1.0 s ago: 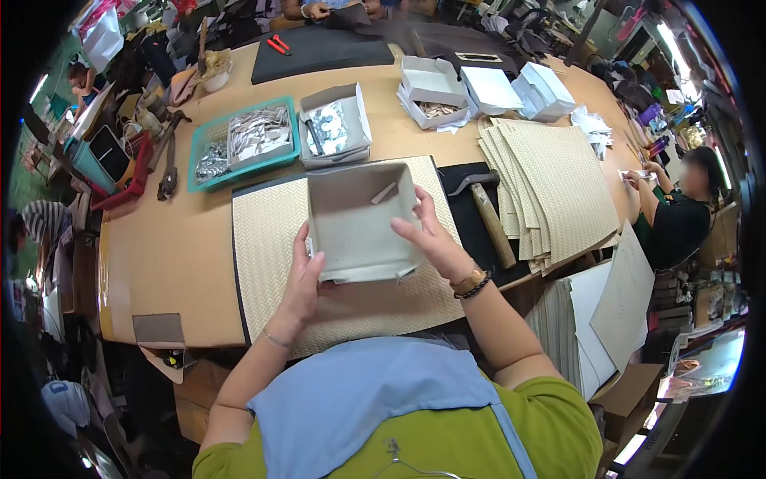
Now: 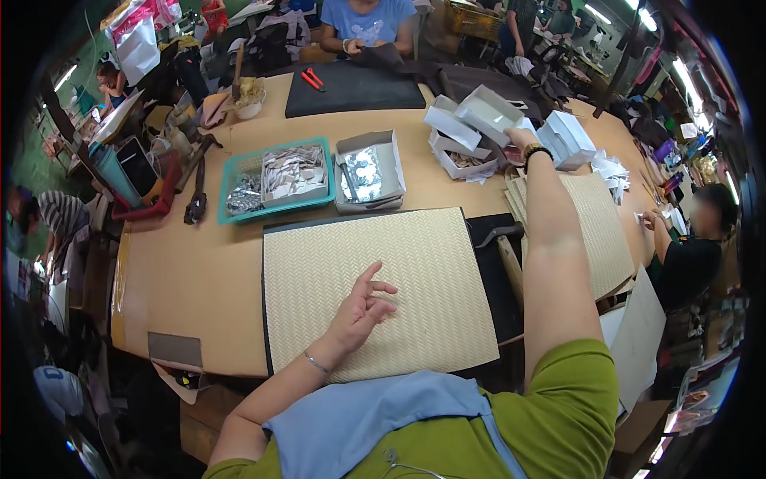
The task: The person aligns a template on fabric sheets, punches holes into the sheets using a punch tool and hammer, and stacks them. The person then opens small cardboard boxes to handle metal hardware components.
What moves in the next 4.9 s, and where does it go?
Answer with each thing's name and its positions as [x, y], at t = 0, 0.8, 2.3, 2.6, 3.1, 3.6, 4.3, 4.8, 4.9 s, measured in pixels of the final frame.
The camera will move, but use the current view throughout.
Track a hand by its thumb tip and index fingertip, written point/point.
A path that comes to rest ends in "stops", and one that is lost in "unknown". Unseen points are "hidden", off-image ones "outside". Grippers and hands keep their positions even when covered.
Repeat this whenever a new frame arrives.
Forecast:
worn gray cardboard box with tape strip: [490, 114] [394, 267] [386, 271] stops
shallow white cardboard box: [451, 123] [452, 121] [385, 250] [375, 247] [348, 231] [319, 226] [330, 222] [350, 226] [354, 226]
cardboard box with dark underside: [369, 169] [369, 169] [369, 169] [369, 169] [369, 169] [370, 166] [395, 128] [352, 180] [348, 188]
bunch of shiny metal plates: [363, 174] [363, 174] [363, 174] [363, 174] [363, 174] [363, 174] [375, 145] [369, 178] [368, 185]
left hand: [387, 303]/[377, 263] [369, 283]/[359, 258] [360, 282]/[332, 246] [339, 279]/[318, 242] [302, 260]/[313, 244] [292, 258]/[294, 246] [304, 246]/[307, 237] [325, 228]/[333, 226] [326, 230]/[334, 226]
right hand: [501, 131]/[505, 135] [457, 138]/[468, 119] [419, 292]/[420, 285] [410, 241]/[423, 199] [398, 235]/[389, 206] [396, 159]/[399, 168] [441, 125]/[428, 126] [399, 187]/[398, 156] [398, 195]/[393, 166]

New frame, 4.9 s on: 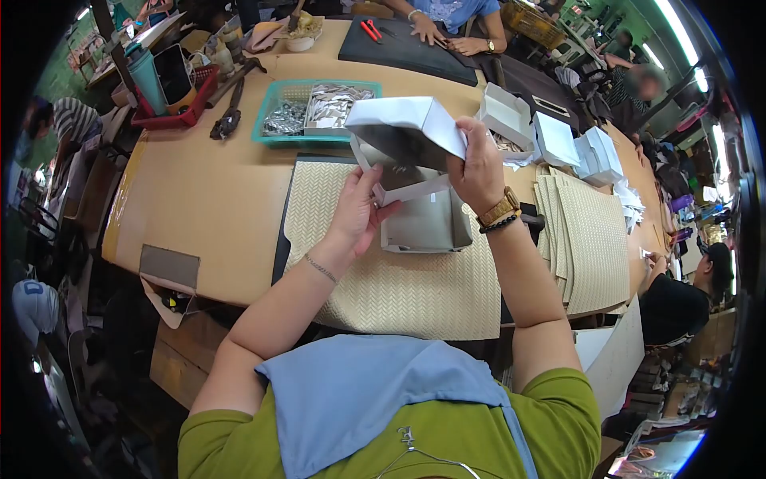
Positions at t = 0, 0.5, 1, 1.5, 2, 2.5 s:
shallow white cardboard box: [395, 172] [413, 170] [422, 143] [424, 128] stops
cardboard box with dark underside: [407, 132] [441, 123] [521, 110] [512, 162] [439, 209] [443, 218]
bunch of shiny metal plates: [427, 134] [413, 161] [425, 131] [429, 121] [428, 123] [423, 120]
left hand: [375, 165]/[380, 166] [378, 164]/[390, 169] [387, 138]/[400, 144] [404, 121]/[401, 131] [401, 135]/[388, 114] [396, 120]/[390, 105]
right hand: [453, 151]/[458, 122] [485, 139]/[497, 115] [536, 138]/[541, 125] [533, 180]/[526, 171] [464, 215]/[467, 205] [477, 230]/[476, 223]

